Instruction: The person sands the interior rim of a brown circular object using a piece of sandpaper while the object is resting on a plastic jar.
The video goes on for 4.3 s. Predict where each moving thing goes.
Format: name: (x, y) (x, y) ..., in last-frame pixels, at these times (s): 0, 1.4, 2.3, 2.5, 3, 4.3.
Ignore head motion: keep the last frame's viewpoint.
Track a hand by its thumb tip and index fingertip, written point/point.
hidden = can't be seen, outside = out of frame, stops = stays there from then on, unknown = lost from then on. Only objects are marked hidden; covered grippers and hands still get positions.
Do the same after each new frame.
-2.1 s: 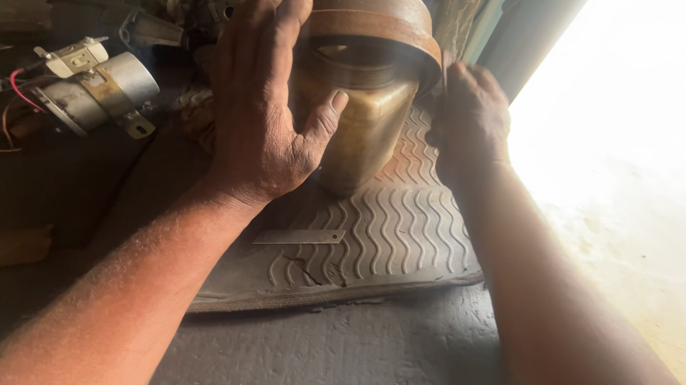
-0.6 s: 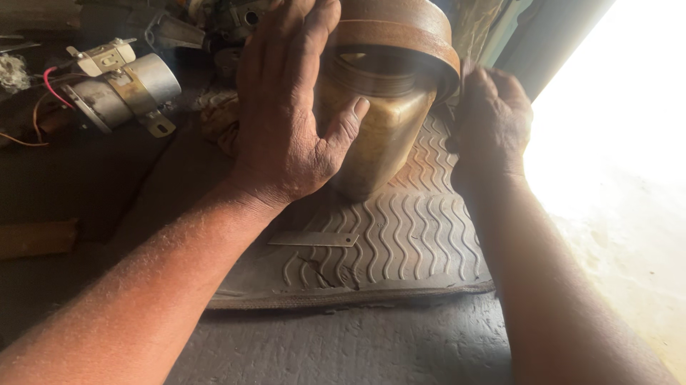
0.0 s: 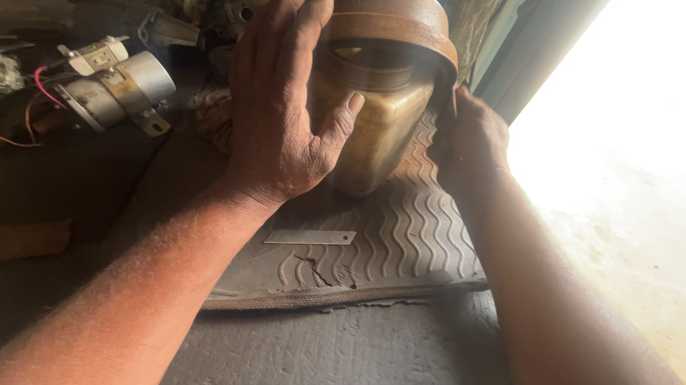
reddish sandpaper piece: (453, 101) (459, 78) stops
right hand: (463, 88)/(452, 97) (471, 59)/(463, 69) (472, 65)/(469, 72) (475, 72)/(468, 72) stops

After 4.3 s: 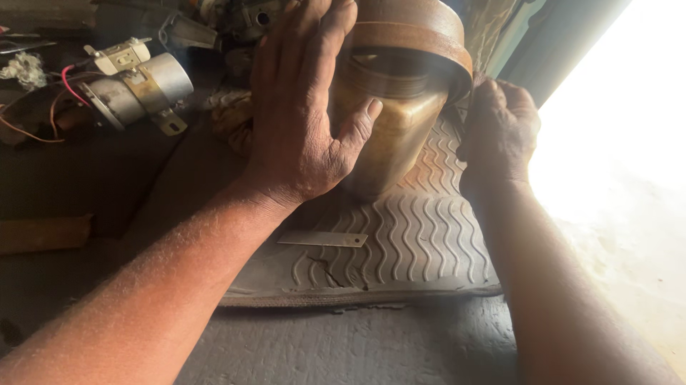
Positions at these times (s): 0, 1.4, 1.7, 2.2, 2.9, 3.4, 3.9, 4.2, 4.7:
brown round metal drum: (397, 32) (396, 33) (395, 32) (396, 33) (380, 37) (374, 40) (373, 45) (367, 39) (361, 46)
reddish sandpaper piece: (477, 81) (478, 53) (475, 49) (478, 66) (468, 66) (463, 63) (458, 64) (437, 63) (441, 66)
left hand: (373, 100)/(345, 11) (372, 103)/(344, 17) (371, 102)/(343, 16) (370, 103)/(345, 11) (367, 114)/(356, 20) (368, 115)/(361, 22) (375, 117)/(362, 28) (372, 115)/(360, 29) (362, 117)/(357, 32)
right hand: (489, 76)/(480, 82) (491, 58)/(479, 63) (486, 52)/(478, 58) (486, 59)/(478, 66) (473, 60)/(468, 66) (476, 64)/(474, 62) (471, 69)/(472, 64) (455, 61)/(463, 56) (447, 51)/(460, 49)

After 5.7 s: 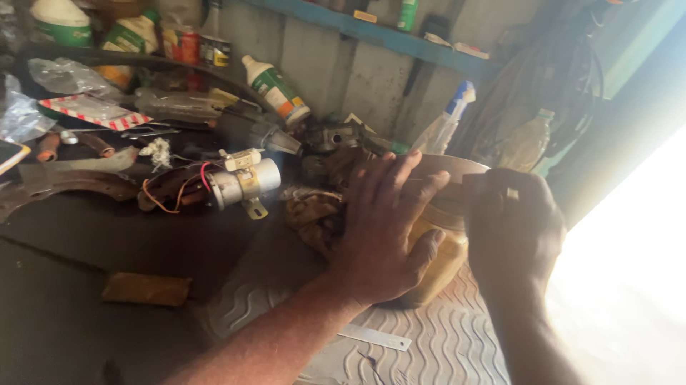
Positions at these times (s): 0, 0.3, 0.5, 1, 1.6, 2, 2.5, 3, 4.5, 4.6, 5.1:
brown round metal drum: (437, 180) (433, 179) (430, 188) (429, 183) (416, 185) (416, 187) (423, 184) (427, 186) (417, 181) (419, 183) (428, 192)
reddish sandpaper piece: (471, 187) (469, 184) (519, 198) (478, 196) hidden hidden hidden hidden hidden hidden (346, 338)
dirty yellow-brown rag: (314, 217) (314, 217) (314, 217) (314, 217) (314, 217) (314, 217) (314, 217) (314, 217) (314, 217) (314, 217) (331, 249)
left hand: (438, 236)/(442, 175) (435, 235)/(435, 169) (422, 222)/(406, 154) (406, 200)/(387, 154) (396, 196)/(384, 158) (404, 197)/(392, 157) (400, 195)/(390, 158) (401, 197)/(389, 160) (382, 173)/(382, 150) (367, 157)/(369, 141) (341, 199)/(336, 184)
right hand: (484, 186)/(498, 186) (487, 186)/(490, 181) (539, 199)/(536, 190) (485, 200)/(497, 191) (466, 183)/(478, 181) (459, 185)/(472, 181) (440, 190)/(450, 186) (450, 186)/(442, 181) (417, 198)/(426, 187) (400, 212)/(407, 198) (359, 330)/(339, 311)

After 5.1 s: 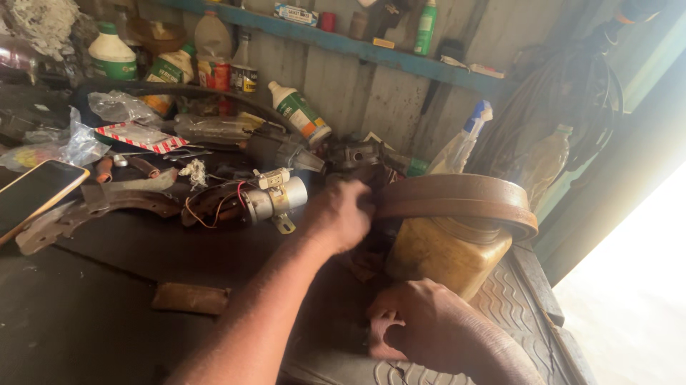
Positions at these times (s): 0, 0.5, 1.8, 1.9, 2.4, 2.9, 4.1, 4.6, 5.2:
brown round metal drum: (454, 201) (454, 201) (454, 201) (454, 201) (443, 187) (466, 196) (464, 191) (440, 188) (459, 194)
dirty yellow-brown rag: (362, 255) (364, 247) (405, 276) (427, 270) (517, 178) (524, 265) (548, 196) (524, 168) (547, 229)
left hand: (370, 206)/(365, 192) (358, 241)/(350, 225) (419, 236)/(414, 224) (430, 212)/(434, 210) (412, 215)/(430, 185) (423, 216)/(434, 187) (412, 219)/(426, 188) (412, 220)/(413, 192) (413, 213)/(416, 189)
right hand: (394, 332)/(373, 314) (387, 302)/(385, 281) (398, 254)/(422, 204) (431, 252)/(438, 211) (426, 213)/(419, 159) (546, 248)/(535, 247) (503, 204)/(513, 179) (448, 202)/(441, 168) (548, 209)/(534, 202)

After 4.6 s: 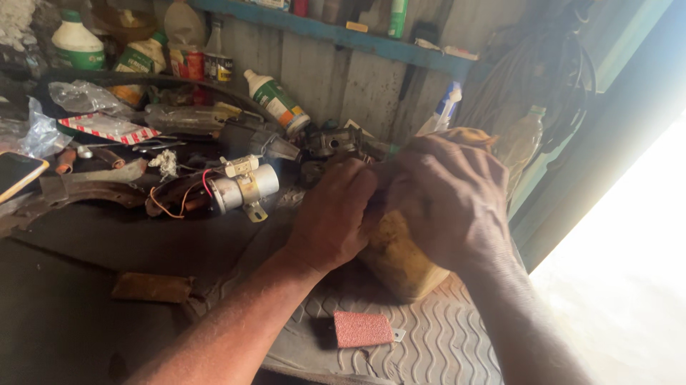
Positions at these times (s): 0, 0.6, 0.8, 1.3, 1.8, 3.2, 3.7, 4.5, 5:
brown round metal drum: (402, 176) (420, 183) (428, 186) (422, 193) (424, 191) (421, 188) (418, 193) (421, 192) (420, 179)
dirty yellow-brown rag: (456, 150) (495, 219) (495, 251) (493, 249) (501, 251) (537, 231) (512, 256) (530, 228) (514, 259)
left hand: (377, 210)/(375, 182) (378, 204)/(379, 179) (378, 208)/(367, 178) (346, 177)/(369, 199) (347, 178)/(354, 198) (340, 180)/(358, 191) (337, 190)/(361, 199) (344, 172)/(374, 186) (343, 156)/(371, 173)
right hand: (411, 191)/(402, 157) (516, 197)/(504, 191) (519, 226)/(505, 223) (491, 231)/(469, 223) (494, 230)/(475, 227) (513, 232)/(495, 223) (491, 235)/(468, 230) (514, 224)/(490, 220) (494, 242)/(493, 222)

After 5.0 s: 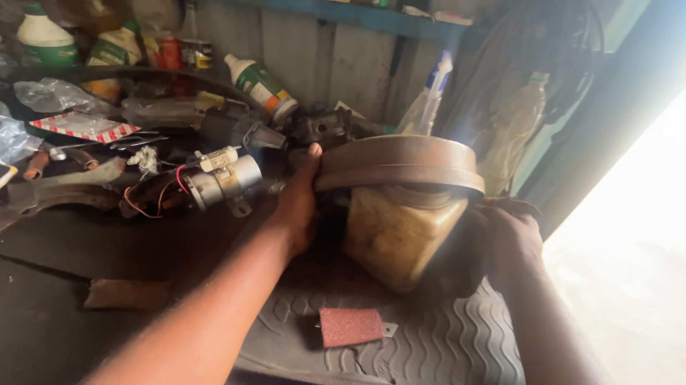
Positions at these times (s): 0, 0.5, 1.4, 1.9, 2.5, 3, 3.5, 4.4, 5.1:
brown round metal drum: (399, 165) (400, 170) (402, 165) (407, 167) (406, 163) (408, 162) (409, 164) (414, 171) (402, 171)
reddish sandpaper piece: (350, 326) (350, 326) (350, 326) (350, 326) (343, 321) (355, 291) (477, 227) (513, 211) (466, 190)
dirty yellow-brown rag: (477, 246) (524, 323) stops
left hand: (315, 146)/(350, 162) (318, 152)/(327, 170) (319, 152)/(350, 170) (352, 161)/(324, 152) (353, 158)/(323, 148) (352, 154)/(325, 146) (349, 157)/(326, 146) (401, 193)/(391, 138) (399, 199)/(403, 171)
right hand: (482, 225)/(480, 204) (482, 217)/(495, 210) (492, 197)/(461, 198) (510, 192)/(490, 195) (347, 326)/(341, 312) (362, 305)/(357, 289) (498, 243)/(477, 225) (535, 217)/(518, 207) (469, 202)/(469, 186)

